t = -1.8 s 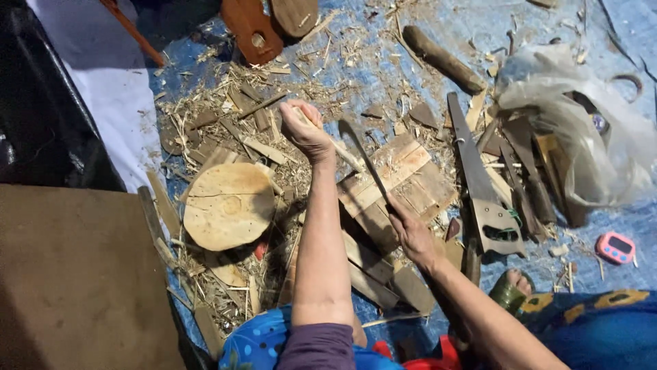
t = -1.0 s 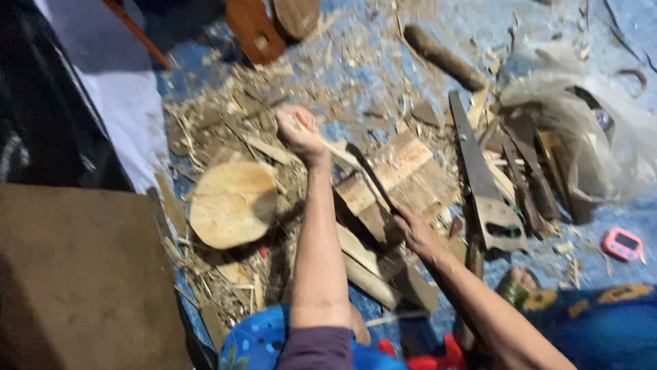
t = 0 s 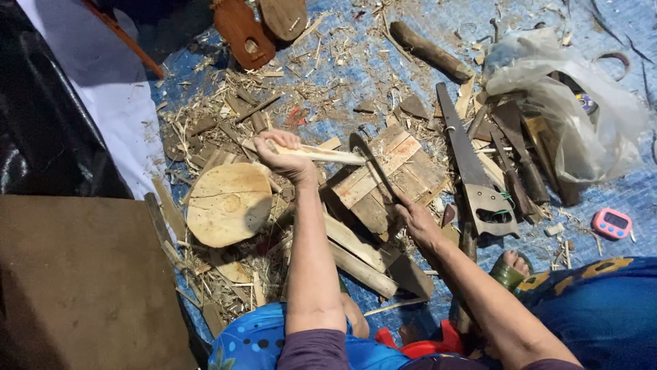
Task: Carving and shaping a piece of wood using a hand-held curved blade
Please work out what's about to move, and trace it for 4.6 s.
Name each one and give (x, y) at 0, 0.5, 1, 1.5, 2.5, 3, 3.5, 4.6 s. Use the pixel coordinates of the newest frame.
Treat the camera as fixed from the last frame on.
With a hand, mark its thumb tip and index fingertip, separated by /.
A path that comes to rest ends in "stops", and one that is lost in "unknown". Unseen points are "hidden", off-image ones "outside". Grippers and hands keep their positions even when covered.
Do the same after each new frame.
pale carved wooden slat: (313, 153) (321, 147) (311, 155) (341, 178) (328, 163) (314, 162) (317, 158) (324, 143)
curved blade with long handle: (395, 197) (390, 197) (403, 195) (411, 197) (385, 183) stops
left hand: (253, 139)/(279, 146) (263, 125)/(289, 133) (191, 151)/(216, 166) (206, 170)/(224, 185) (334, 180)/(327, 151) (319, 175)/(323, 148) (324, 176)/(325, 151) (340, 158)/(333, 152)
right hand: (396, 209)/(391, 191) (395, 211)/(389, 191) (403, 212)/(400, 191) (412, 218)/(413, 192) (401, 207)/(396, 199) (405, 201)/(394, 204) (388, 214)/(390, 208) (381, 217)/(369, 222)

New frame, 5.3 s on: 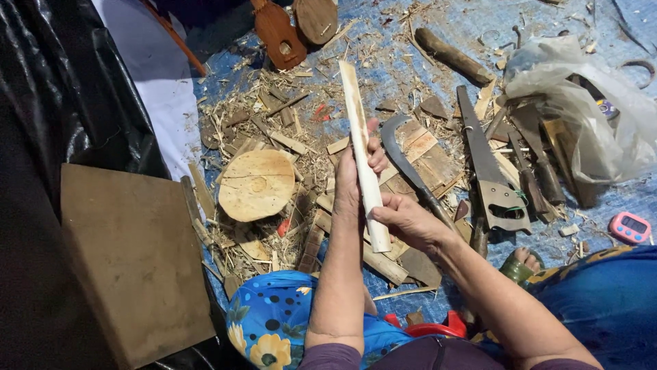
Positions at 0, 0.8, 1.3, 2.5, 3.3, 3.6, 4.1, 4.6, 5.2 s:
pale carved wooden slat: (362, 156) (427, 148) (377, 137) (347, 139) (342, 139) (344, 139) (341, 140) (338, 142) (336, 144)
curved blade with long handle: (422, 190) (422, 190) (417, 182) (366, 146) (385, 183) (373, 173) (387, 185) (384, 179) (409, 120)
left hand: (357, 132)/(374, 120) (414, 170)/(406, 145) (358, 144)/(343, 119) (329, 131)/(316, 119) (325, 132)/(314, 118) (326, 132)/(315, 119) (322, 133)/(312, 120) (321, 137)/(310, 124) (316, 136)/(303, 122)
right hand: (372, 211)/(370, 211) (427, 153)/(425, 167) (411, 160)/(409, 169) (374, 187)/(368, 162) (391, 209)/(388, 193) (379, 204)/(375, 184) (396, 210)/(390, 193) (391, 209)/(384, 192) (411, 151)/(411, 135)

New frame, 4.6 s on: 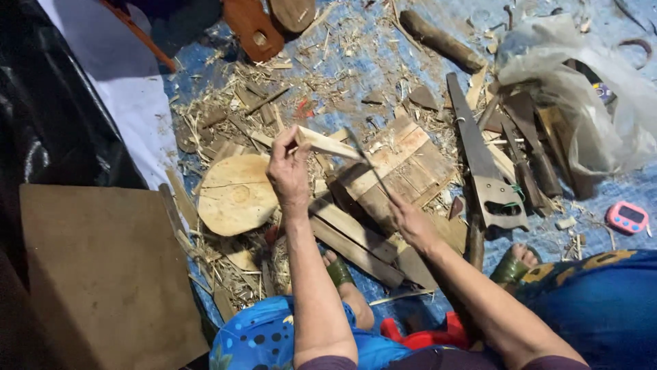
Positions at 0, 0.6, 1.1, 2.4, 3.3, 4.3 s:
pale carved wooden slat: (331, 145) (329, 148) (325, 144) (358, 165) (365, 157) (347, 224)
curved blade with long handle: (385, 188) (413, 125) (501, 142) (510, 153) stops
hand saw: (477, 156) (477, 156) (477, 156) (475, 141) (435, 125) (418, 130)
left hand: (311, 141)/(297, 126) (305, 141)/(289, 124) (300, 140)/(287, 131) (295, 197)/(301, 207) (311, 179)/(305, 192) (408, 182)/(406, 171)
right hand: (390, 208)/(382, 188) (410, 144)/(410, 126) (487, 158)/(501, 135) (486, 177)/(498, 173) (453, 167)/(463, 166) (443, 186)/(449, 167)

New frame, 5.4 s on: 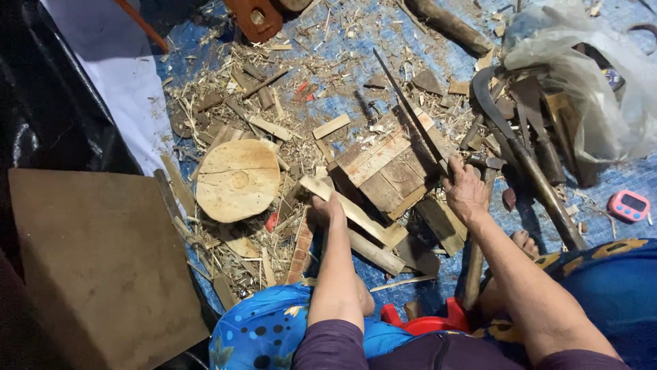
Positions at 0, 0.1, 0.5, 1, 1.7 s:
rough flat wooden plank: (347, 210) (333, 195) (353, 169) (369, 156) (346, 170)
left hand: (335, 191)/(322, 193) (329, 178)/(315, 177) (357, 147)/(343, 129) (388, 142)/(389, 128) (358, 139)/(361, 150)

